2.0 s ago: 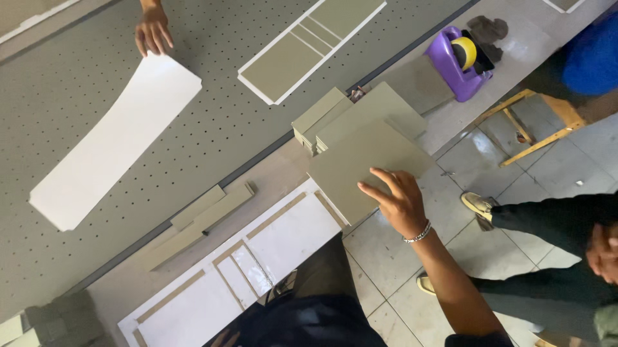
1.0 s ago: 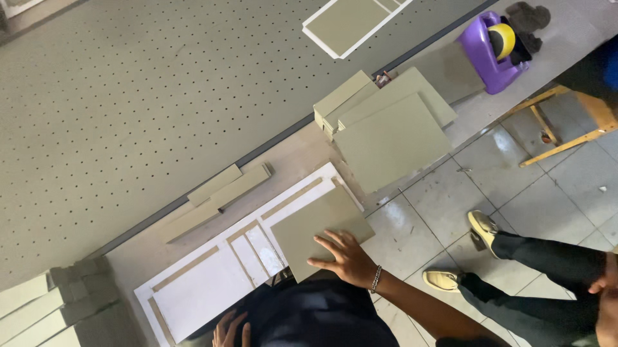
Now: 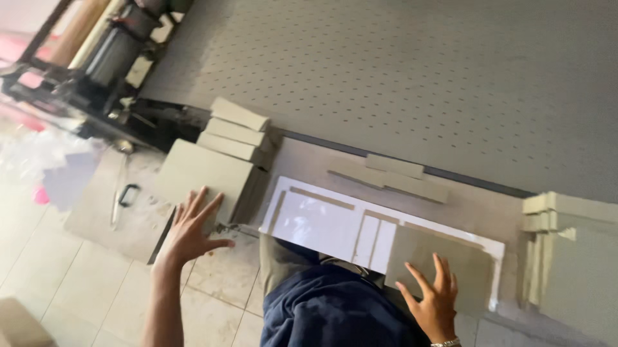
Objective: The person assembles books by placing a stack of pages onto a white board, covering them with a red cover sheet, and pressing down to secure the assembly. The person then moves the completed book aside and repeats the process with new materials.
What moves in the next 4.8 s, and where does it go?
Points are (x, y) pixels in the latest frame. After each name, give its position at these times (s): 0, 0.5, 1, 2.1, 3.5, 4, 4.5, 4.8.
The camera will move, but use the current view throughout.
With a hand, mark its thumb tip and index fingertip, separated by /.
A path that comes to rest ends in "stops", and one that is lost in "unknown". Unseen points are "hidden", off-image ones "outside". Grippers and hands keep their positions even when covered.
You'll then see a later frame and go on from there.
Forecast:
large grey cardboard panel: (203, 178) (198, 187) (308, 226) (312, 223) stops
narrow grey cardboard strip: (356, 173) (356, 173) (356, 173) (356, 173) (369, 247) stops
narrow grey cardboard strip: (415, 187) (415, 187) (415, 187) (415, 187) (385, 255) (383, 250) stops
left hand: (230, 239)/(221, 191) (207, 202)/(219, 191) (316, 260)/(328, 251) (339, 224)/(336, 209) (370, 262)/(376, 243) (369, 250)/(374, 233) (369, 247)/(373, 229) (369, 235)/(372, 225)
right hand: (400, 285)/(408, 266) (401, 276)/(409, 263) (404, 275)/(411, 262) (362, 229)/(366, 214) (378, 267)/(389, 253) (377, 250)/(389, 237) (376, 248)/(391, 226) (380, 244)/(396, 222)

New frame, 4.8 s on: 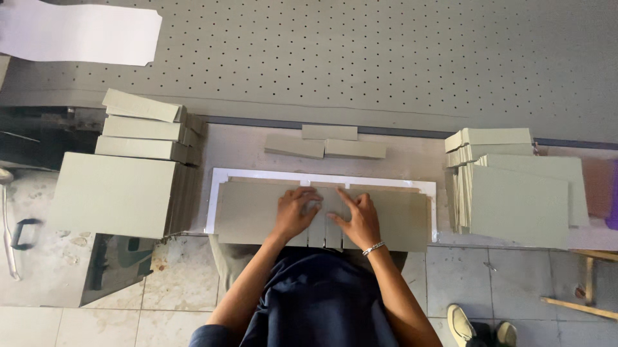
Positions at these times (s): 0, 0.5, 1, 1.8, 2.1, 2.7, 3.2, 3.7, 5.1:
red cover sheet with white back: (79, 33) (79, 33) (79, 33) (91, 13) (64, 22) (376, 129) (330, 217) (360, 209) (334, 212)
left hand: (319, 209)/(319, 199) (283, 206)/(279, 195) (271, 200)/(263, 189) (266, 202)/(257, 189) (267, 187)/(229, 166) (242, 135)/(238, 128) (177, 189)/(171, 183) (208, 202)/(217, 187) (220, 201)/(226, 188)
right hand: (330, 215)/(340, 190) (351, 216)/(359, 202) (262, 138)/(258, 111) (242, 84)/(226, 64) (253, 105)/(243, 105) (503, 158)/(532, 164) (428, 211)/(427, 199) (432, 212)/(431, 202) (427, 216)/(427, 205)

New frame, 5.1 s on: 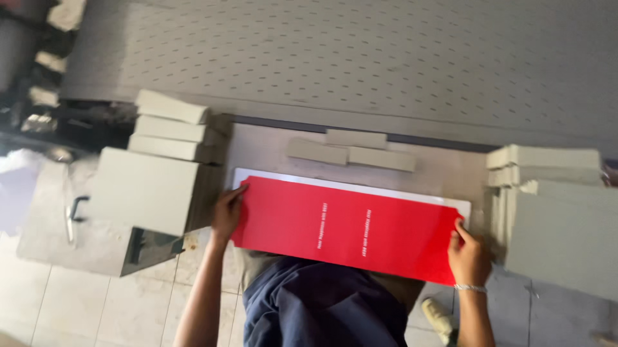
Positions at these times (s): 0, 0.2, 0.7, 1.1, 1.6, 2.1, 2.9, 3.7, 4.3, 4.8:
large grey cardboard panel: hidden hidden hidden hidden hidden hidden hidden hidden (426, 95) (432, 62)
large grey cardboard panel: hidden hidden hidden hidden hidden hidden hidden hidden (285, 71) (318, 44)
narrow grey cardboard strip: hidden hidden hidden hidden hidden hidden hidden hidden (347, 80) (368, 48)
narrow grey cardboard strip: hidden hidden hidden hidden hidden hidden hidden hidden (367, 81) (385, 49)
red cover sheet with white back: (344, 229) (348, 232) (347, 230) (346, 228) (346, 224) (343, 222) (346, 222) (352, 193) (356, 82) (375, 51)
left hand: (240, 198)/(247, 185) (240, 198)/(247, 181) (240, 199)/(250, 180) (251, 201)/(250, 181) (250, 201)/(248, 180) (368, 232)/(366, 202) (328, 250)/(347, 242) (240, 187)/(238, 180) (254, 48)/(226, 44) (331, 82)/(321, 71)
right hand: (455, 235)/(457, 222) (458, 234)/(459, 222) (457, 234)/(458, 223) (424, 221)/(442, 207) (322, 225)/(329, 198) (411, 222)/(438, 200) (358, 257)/(345, 236) (480, 219)/(485, 217) (475, 79)/(504, 67) (416, 98)/(436, 80)

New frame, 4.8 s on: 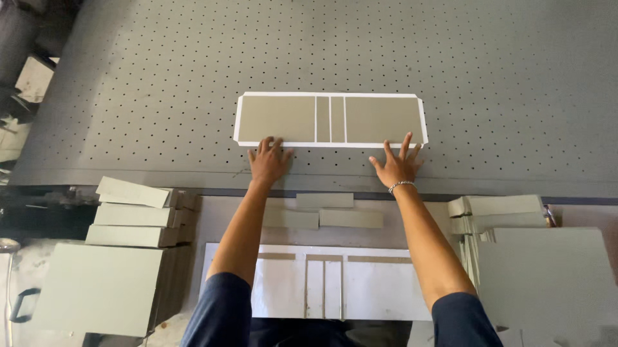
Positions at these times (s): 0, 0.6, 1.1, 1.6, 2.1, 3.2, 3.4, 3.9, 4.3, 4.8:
large grey cardboard panel: (383, 120) (457, 118) stops
large grey cardboard panel: (277, 119) (341, 129) (341, 129) (341, 129) (341, 129) hidden hidden hidden hidden hidden
narrow grey cardboard strip: (323, 120) (383, 128) (383, 128) (383, 128) (383, 128) hidden hidden hidden hidden hidden
narrow grey cardboard strip: (338, 120) (395, 127) (395, 127) (395, 127) (395, 127) hidden hidden hidden hidden hidden
red cover sheet with white back: (330, 120) (436, 138) stops
large grey cardboard panel: (536, 287) (536, 287) (532, 291) (389, 312) (390, 293) (392, 290) (391, 290) (386, 295) stops
large grey cardboard panel: (97, 288) (97, 288) (97, 288) (97, 288) (97, 288) (104, 278) (90, 298) (255, 294) (258, 286) (256, 284)
left hand: (293, 150)/(283, 140) (257, 311)/(256, 301) unknown
right hand: (372, 158)/(388, 141) (441, 296)/(462, 283) (513, 327)/(526, 294) (391, 341)/(371, 325) (380, 324)/(367, 303) (364, 315)/(372, 300) (363, 314)/(372, 301) (358, 312)/(368, 302) (356, 308)/(368, 304) (356, 239)/(358, 222)

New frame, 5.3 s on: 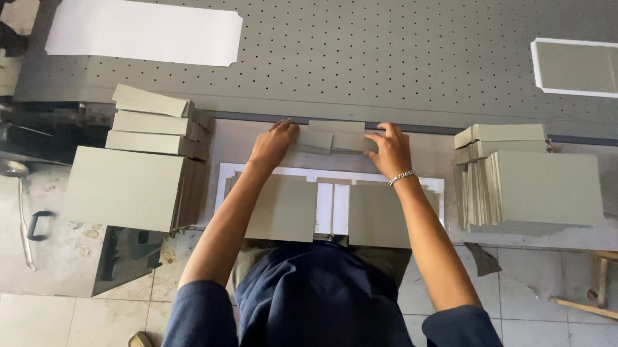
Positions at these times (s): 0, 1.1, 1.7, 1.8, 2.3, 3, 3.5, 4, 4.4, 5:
narrow grey cardboard strip: (304, 139) (324, 219) (324, 216) stops
narrow grey cardboard strip: (361, 143) (341, 218) stops
left hand: (286, 141)/(294, 130) (331, 231)/(329, 205) (327, 224)/(328, 197) (326, 223)/(328, 197) (326, 221)/(328, 194) (303, 211)/(303, 198) (270, 189)/(244, 170) (271, 191)/(250, 170) (271, 191)/(258, 171) (270, 192)/(253, 169)
right hand: (369, 155)/(368, 138) (338, 224)/(342, 208) (338, 218)/(342, 207) (340, 216)/(343, 203) (338, 212)/(345, 189) (354, 219)/(361, 200) (367, 204)/(403, 182) (368, 207)/(406, 182) (369, 200)/(412, 168) (214, 107)/(205, 82)

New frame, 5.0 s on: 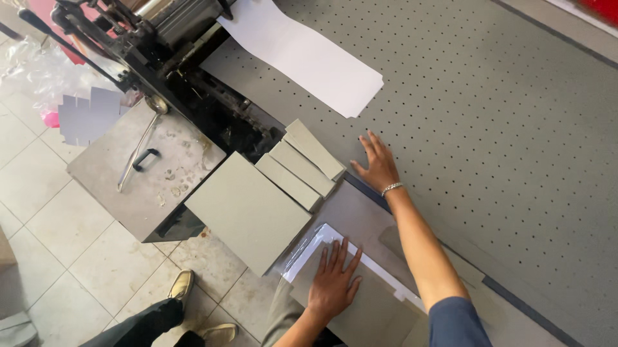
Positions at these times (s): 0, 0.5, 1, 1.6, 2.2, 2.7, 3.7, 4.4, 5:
red cover sheet with white back: (304, 60) (329, 75) (407, 205) outside outside outside outside stops
left hand: (360, 278)/(360, 248) (360, 277)/(361, 247) (375, 272)/(350, 237) (411, 236)/(413, 232) (326, 244)/(321, 238) (332, 256)/(344, 246) (311, 248)/(324, 237) (313, 250)/(330, 236) (316, 251)/(332, 238)
right hand: (352, 162)/(360, 137) (382, 139)/(378, 119) (417, 268)/(408, 265) outside outside outside outside stops

